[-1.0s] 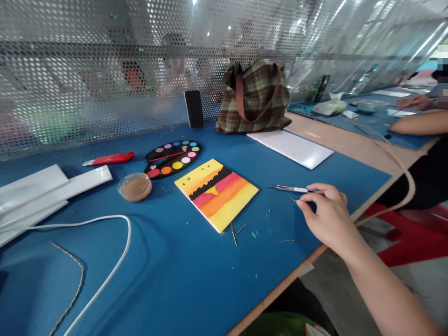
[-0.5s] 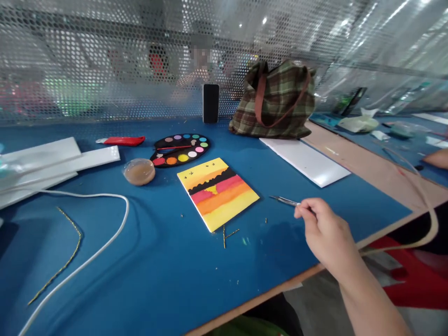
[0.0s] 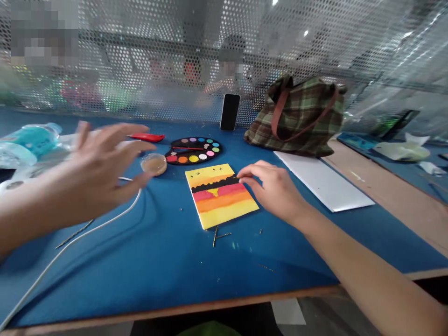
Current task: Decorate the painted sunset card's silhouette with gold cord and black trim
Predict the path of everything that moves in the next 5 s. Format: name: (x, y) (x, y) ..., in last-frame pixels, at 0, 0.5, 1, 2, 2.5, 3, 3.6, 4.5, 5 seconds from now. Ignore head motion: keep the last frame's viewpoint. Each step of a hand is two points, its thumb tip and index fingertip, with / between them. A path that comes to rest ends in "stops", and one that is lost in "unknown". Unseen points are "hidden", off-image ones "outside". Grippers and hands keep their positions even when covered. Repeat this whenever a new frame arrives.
short gold and black cord piece: hidden hidden (207, 189) (198, 186) hidden hidden hidden (196, 187) (199, 187)
left hand: (164, 173)/(168, 161) (205, 218)/(204, 178) (204, 226)/(197, 181) (208, 231)/(196, 184) (202, 207)/(190, 179) (193, 196)/(191, 179) (193, 196)/(192, 181) (188, 194)/(194, 194) (190, 196)/(194, 194)
right hand: (246, 176)/(237, 180) (229, 184)/(226, 193) (212, 184)/(209, 193) (205, 178)/(203, 188) (201, 182)/(203, 193) (197, 185)/(201, 193) (197, 186)/(199, 193) (202, 183)/(204, 195) (208, 178)/(205, 188)

